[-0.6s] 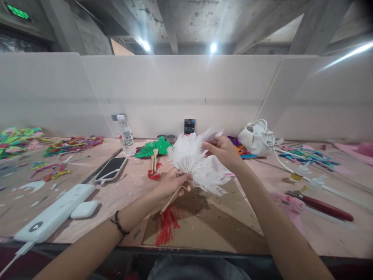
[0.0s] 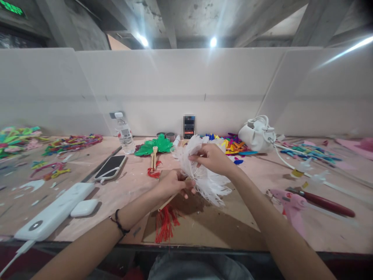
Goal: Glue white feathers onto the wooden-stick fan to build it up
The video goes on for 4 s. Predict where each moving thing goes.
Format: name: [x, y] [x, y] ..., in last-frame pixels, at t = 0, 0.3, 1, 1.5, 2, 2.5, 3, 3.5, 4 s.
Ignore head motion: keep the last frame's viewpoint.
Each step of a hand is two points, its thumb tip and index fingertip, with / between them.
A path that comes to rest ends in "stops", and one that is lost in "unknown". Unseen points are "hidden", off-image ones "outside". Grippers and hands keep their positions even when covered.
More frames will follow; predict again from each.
white feather fan with wooden handle and red tassel: [201, 176] [201, 176] [200, 174] [183, 149] [171, 145] [169, 145] [170, 147] [176, 145] [174, 145]
white feather: [223, 171] [223, 171] [223, 171] [223, 171] [223, 171] [216, 164] [211, 159] [195, 159] [193, 158]
left hand: [200, 183]/[196, 185] [200, 182]/[195, 185] [197, 173]/[188, 186] [183, 158]/[178, 172] [177, 155]/[172, 168] [175, 153]/[171, 163] [177, 156]/[174, 167] [182, 157]/[178, 165] [180, 156]/[178, 168]
right hand: [190, 158]/[194, 164] [190, 158]/[191, 163] [184, 158]/[191, 130] [263, 122]/[264, 116] [243, 123]/[237, 117] [213, 164]/[215, 162] [219, 155]/[225, 159] [200, 155]/[204, 160] [201, 157]/[202, 156]

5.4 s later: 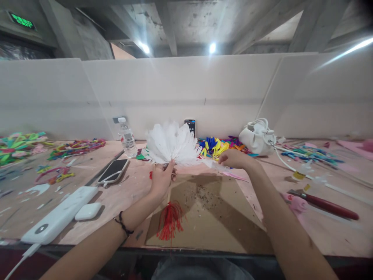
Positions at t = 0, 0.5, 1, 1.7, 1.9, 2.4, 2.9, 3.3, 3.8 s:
white feather fan with wooden handle and red tassel: [173, 149] [191, 168] [192, 177] stops
white feather: hidden [187, 150] [204, 154] [181, 186] [175, 192] [173, 197] stops
white feather: [211, 163] [215, 197] stops
left hand: [178, 158]/[175, 169] [194, 171]/[190, 180] [177, 158]/[177, 157] [186, 163]/[184, 158] [187, 166]/[188, 168] [185, 172]/[187, 179] [184, 170]/[188, 175] [185, 169]/[186, 175] [185, 172]/[185, 178]
right hand: [215, 159]/[218, 160] [186, 157]/[189, 147] [192, 155]/[195, 152] [189, 159]/[183, 159] [187, 162]/[185, 164] [187, 169]/[187, 172] [192, 160]/[190, 165] [188, 169]/[186, 171] [188, 171]/[189, 175]

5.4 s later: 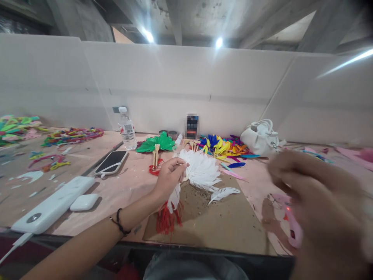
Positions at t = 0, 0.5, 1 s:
white feather: [174, 196] [189, 201] [192, 213]
left hand: [188, 165]/[187, 168] [201, 178]/[199, 177] [213, 196]/[209, 204]

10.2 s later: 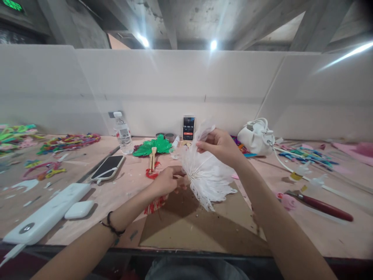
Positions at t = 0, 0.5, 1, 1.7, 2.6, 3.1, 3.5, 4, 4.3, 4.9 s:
white feather fan with wooden handle and red tassel: [205, 175] [206, 180] [206, 181] [203, 172] [205, 166] [199, 175] [199, 176] stops
white feather: [200, 140] [192, 150] [189, 154] [181, 149] hidden hidden hidden hidden hidden hidden
left hand: [192, 179]/[189, 181] [193, 181]/[190, 183] [194, 178]/[189, 183] [191, 170]/[185, 175] [201, 190]/[200, 191] [187, 195]/[190, 204] [190, 202]/[194, 211] [190, 203]/[190, 207] [191, 202]/[190, 206] [195, 203]/[191, 198]
right hand: [195, 143]/[198, 141] [191, 157]/[193, 157] [192, 161]/[194, 163] [188, 153]/[183, 137] [214, 188]/[207, 188] [201, 200]/[199, 209] [200, 199]/[198, 205] [200, 203]/[199, 203] [201, 202]/[198, 203] [200, 202]/[202, 211]

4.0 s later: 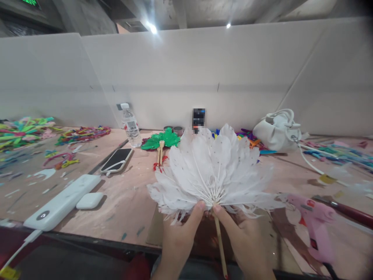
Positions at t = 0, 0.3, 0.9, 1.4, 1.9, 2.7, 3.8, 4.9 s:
white feather fan with wooden handle and red tassel: [213, 177] [213, 177] [213, 178] [216, 180] [215, 182] [216, 183] [210, 181] [212, 184]
left hand: [200, 202]/[199, 206] [201, 201]/[199, 205] [205, 203]/[201, 196] [208, 206]/[205, 207] [208, 210]/[209, 210] [208, 210]/[204, 209] [210, 208]/[204, 239] [213, 212]/[221, 240]
right hand: [211, 203]/[209, 202] [212, 203]/[209, 203] [212, 203]/[212, 212] [214, 203]/[213, 217] [216, 209]/[208, 208] [214, 214]/[206, 214] [211, 210]/[205, 223] [216, 211]/[218, 235]

